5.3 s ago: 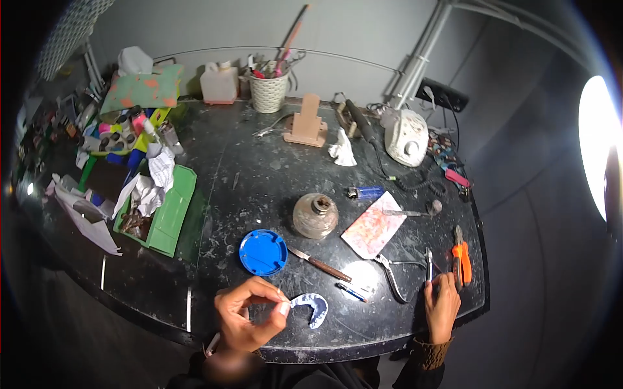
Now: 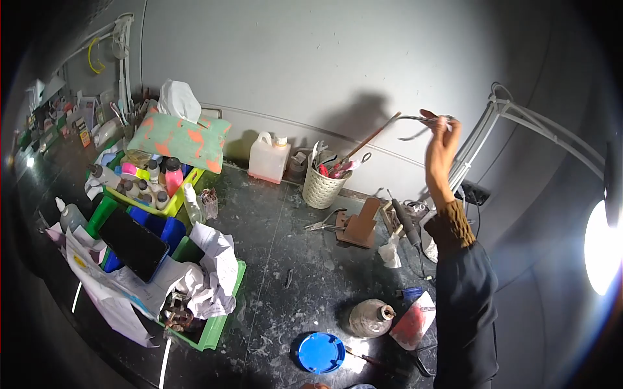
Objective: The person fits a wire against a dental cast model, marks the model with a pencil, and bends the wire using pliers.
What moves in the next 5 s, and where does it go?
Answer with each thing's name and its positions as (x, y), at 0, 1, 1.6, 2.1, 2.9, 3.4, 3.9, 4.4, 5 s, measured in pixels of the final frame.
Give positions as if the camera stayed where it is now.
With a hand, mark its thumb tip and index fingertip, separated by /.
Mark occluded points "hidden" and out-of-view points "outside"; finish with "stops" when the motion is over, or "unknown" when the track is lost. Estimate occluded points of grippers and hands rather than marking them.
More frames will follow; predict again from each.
steel wire-bending pliers: hidden (472, 387) outside outside outside outside outside outside outside

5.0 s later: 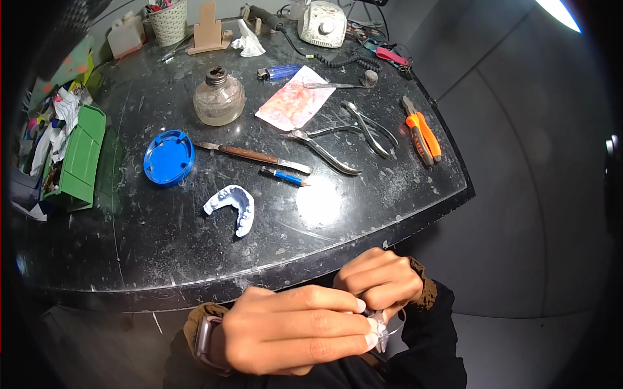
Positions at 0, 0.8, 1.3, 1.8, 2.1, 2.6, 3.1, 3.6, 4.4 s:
thin metal wire: (394, 331) (403, 323) (400, 320) (401, 333) (398, 345) (397, 350) (399, 358) (385, 354) (369, 348)
steel wire-bending pliers: (378, 329) (379, 319) (372, 323) (373, 334) (368, 346) (368, 346) (373, 355) (366, 355) (363, 365)
left hand: (344, 336)/(358, 334) (344, 331)/(366, 327) (335, 331)/(358, 333) (346, 342)/(356, 349) (342, 358)/(347, 363) (342, 358)/(350, 366) (333, 376)/(357, 369) (331, 380)/(349, 367) (349, 367)/(380, 359)
right hand: (363, 334)/(371, 301) (361, 324)/(380, 287) (366, 336)/(377, 294) (364, 349)/(374, 305) (362, 363)/(371, 315) (360, 362)/(369, 312) (371, 371)/(380, 319) (358, 365)/(363, 328) (364, 377)/(363, 352)

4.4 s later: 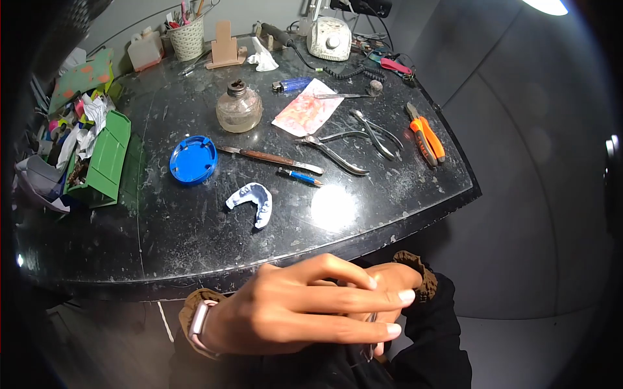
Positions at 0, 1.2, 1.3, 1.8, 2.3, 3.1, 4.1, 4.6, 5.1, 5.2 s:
thin metal wire: (373, 321) hidden hidden (270, 188) (290, 226) (370, 342) (352, 321) (366, 363) (361, 359) (359, 345)
steel pliers with curved handles: (332, 146) (332, 146) (332, 146) (324, 144) (326, 163) stops
slim steel pliers: (373, 131) (373, 131) (373, 131) (373, 131) (368, 122) (373, 279) (365, 340) (374, 343) (370, 338) (368, 338)
steel wire-bending pliers: (369, 345) (332, 215) (319, 212) (313, 206) stops
left hand: (353, 334)/(381, 324) (264, 240)/(263, 229) (240, 217)/(236, 207) (235, 196)/(227, 195) (259, 232)/(250, 225) (363, 345)/(341, 337) (358, 357)/(349, 357) (365, 356)/(354, 357) (365, 357)/(348, 354) (364, 358)/(346, 354)
right hand: (370, 355)/(369, 332) (347, 221)/(357, 213) (335, 221)/(345, 209) (333, 158)/(339, 147) (380, 127)/(387, 126) (365, 310)/(337, 245) (372, 350)/(358, 333) (381, 350)/(371, 327) (373, 345)/(365, 323) (372, 346)/(362, 324)

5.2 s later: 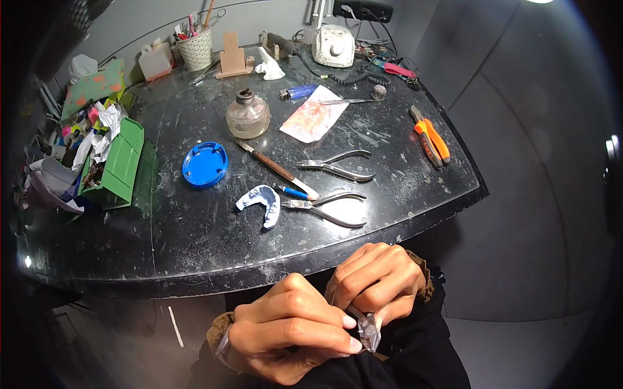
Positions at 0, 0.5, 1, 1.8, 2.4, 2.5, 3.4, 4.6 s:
pale blue dental cast: (263, 199) (263, 199) (263, 199) (263, 199) (263, 199) (263, 199) (280, 210) (298, 301)
thin metal wire: (358, 336) (358, 330) (330, 297) (323, 302) (317, 288) (317, 273) (289, 272) hidden
slim steel pliers: (368, 330) (368, 327) (368, 322) (364, 321) (396, 174) (398, 181) stops
left hand: (362, 348)/(344, 343) (360, 345)/(340, 341) (352, 344)/(351, 335) (348, 343)/(348, 338) (295, 285)/(294, 281) (293, 273)/(294, 266) (272, 221)/(267, 200) (272, 318)/(302, 282)
right hand: (371, 337)/(363, 316) (367, 338)/(361, 313) (369, 333)/(361, 309) (356, 329)/(355, 304) (405, 182)/(413, 177) (388, 201)/(397, 190) (307, 273)/(310, 260) (314, 301)/(302, 302)

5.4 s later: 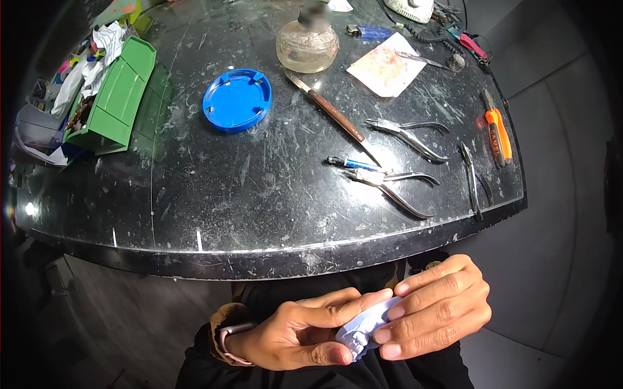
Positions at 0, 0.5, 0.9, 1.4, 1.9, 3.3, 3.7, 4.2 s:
left hand: (345, 373)/(374, 297) (348, 370)/(382, 299) (345, 364)/(383, 297) (344, 355)/(388, 292) (346, 347)/(392, 292) (346, 341)/(389, 289) (355, 346)/(389, 329) (352, 354)/(397, 299)
right hand: (389, 340)/(383, 352) (388, 343)/(385, 353) (389, 341)/(384, 352) (392, 336)/(386, 342) (390, 333)/(385, 338) (352, 338)/(362, 312) (368, 327)/(375, 300) (391, 352)/(395, 304)

